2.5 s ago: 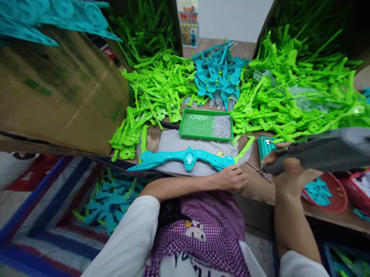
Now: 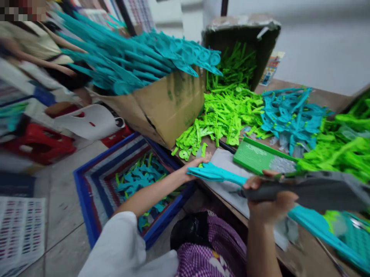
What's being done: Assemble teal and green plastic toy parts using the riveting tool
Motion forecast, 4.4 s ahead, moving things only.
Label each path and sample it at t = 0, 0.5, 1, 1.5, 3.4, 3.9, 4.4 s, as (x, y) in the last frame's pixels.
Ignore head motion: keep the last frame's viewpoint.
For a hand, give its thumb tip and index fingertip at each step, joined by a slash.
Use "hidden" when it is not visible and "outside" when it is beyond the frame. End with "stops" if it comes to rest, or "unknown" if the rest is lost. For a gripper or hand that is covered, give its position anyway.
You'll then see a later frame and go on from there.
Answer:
grey corded electric driver (riveting tool): (306, 191) (285, 188) (292, 182) (304, 192) (258, 164) (265, 191) (246, 172)
teal plastic toy bow with green tips: (254, 188) (247, 193) (252, 185) (260, 183) hidden (258, 187) (255, 184)
left hand: (211, 162)/(211, 167) (208, 168)/(206, 171) (212, 161)/(211, 162) (214, 155)/(215, 158) unknown
right hand: (292, 191)/(265, 174) (262, 189)/(261, 181) (271, 182)/(266, 181) (292, 202)/(255, 168) (246, 173)/(266, 161) (240, 234)/(255, 179) (226, 198)/(245, 181)

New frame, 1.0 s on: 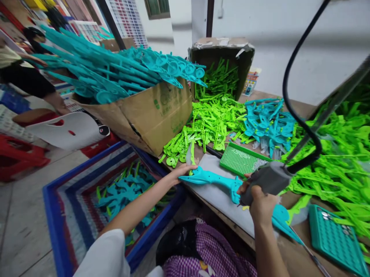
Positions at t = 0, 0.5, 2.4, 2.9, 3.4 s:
grey corded electric driver (riveting tool): (266, 182) (268, 188) (236, 167) (237, 190) (223, 174)
right hand: (249, 183)/(246, 182) (258, 199)/(231, 170) (226, 176)/(243, 163) (218, 236)/(233, 181) (207, 202)/(225, 183)

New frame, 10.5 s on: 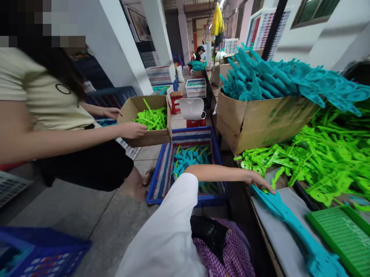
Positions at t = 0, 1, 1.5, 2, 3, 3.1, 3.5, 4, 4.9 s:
teal plastic toy bow with green tips: (319, 258) (318, 254) (311, 244) (321, 253) (340, 253) (341, 250) (342, 249) (339, 255) (334, 264)
left hand: (278, 199)/(267, 193) (275, 194)/(263, 189) (275, 195)/(263, 189) (279, 195)/(267, 185) (288, 189)/(284, 189) (290, 188)/(287, 190) (291, 189)/(290, 193) unknown

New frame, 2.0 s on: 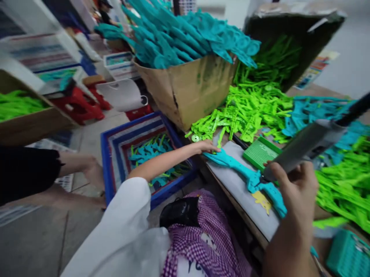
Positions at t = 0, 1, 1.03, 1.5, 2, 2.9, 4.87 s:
grey corded electric driver (riveting tool): hidden (308, 157) (311, 159) (302, 167) (282, 147) (307, 144) (294, 171)
teal plastic toy bow with green tips: (253, 178) (260, 172) (260, 171) (260, 170) (260, 174) (259, 181) (264, 173)
left hand: (224, 153)/(215, 150) (227, 146)/(226, 147) (228, 145)/(227, 147) (229, 145)/(229, 148) unknown

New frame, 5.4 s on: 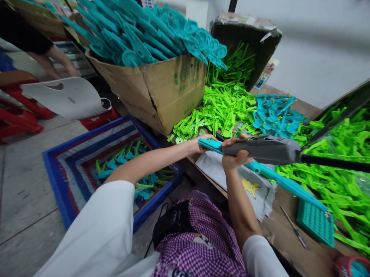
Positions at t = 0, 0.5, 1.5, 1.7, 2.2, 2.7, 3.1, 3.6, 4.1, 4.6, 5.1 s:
grey corded electric driver (riveting tool): (261, 150) (287, 134) (273, 120) (269, 122) (268, 122) (288, 121) (235, 131) (227, 133) (240, 130) (287, 133) (275, 125)
teal plastic toy bow with green tips: (250, 162) (244, 171) (244, 170) (244, 170) (244, 168) (244, 168) (238, 162) (237, 163) (242, 166) (243, 168) (244, 169)
left hand: (216, 140)/(215, 141) (210, 150)/(208, 152) (211, 149)/(207, 151) (211, 148)/(207, 150) (211, 148)/(207, 151) (210, 149)/(207, 150) (211, 150)/(208, 150) (210, 151)/(207, 150) (211, 149)/(208, 150) (209, 148)/(205, 147) (199, 156)/(200, 157)
right hand: (245, 153)/(241, 135) (278, 134)/(267, 139) (270, 117)/(264, 120) (267, 118)/(262, 121) (266, 119)/(260, 122) (284, 120)/(266, 121) (229, 133)/(217, 130) (214, 136)/(212, 138) (232, 129)/(224, 132) (279, 131)/(269, 130) (274, 120)/(265, 124)

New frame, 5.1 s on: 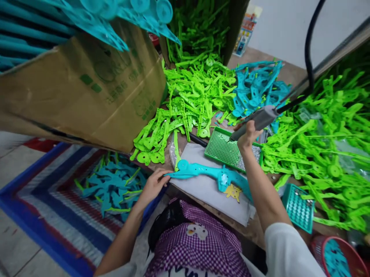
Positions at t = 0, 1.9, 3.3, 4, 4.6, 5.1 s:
grey corded electric driver (riveting tool): (253, 124) (265, 129) (263, 150) (257, 120) (265, 118) (240, 150)
right hand: (250, 118)/(242, 122) (263, 132)/(241, 126) (254, 153)/(234, 144) (255, 118)/(245, 120) (264, 116)/(251, 115) (236, 158)/(217, 150)

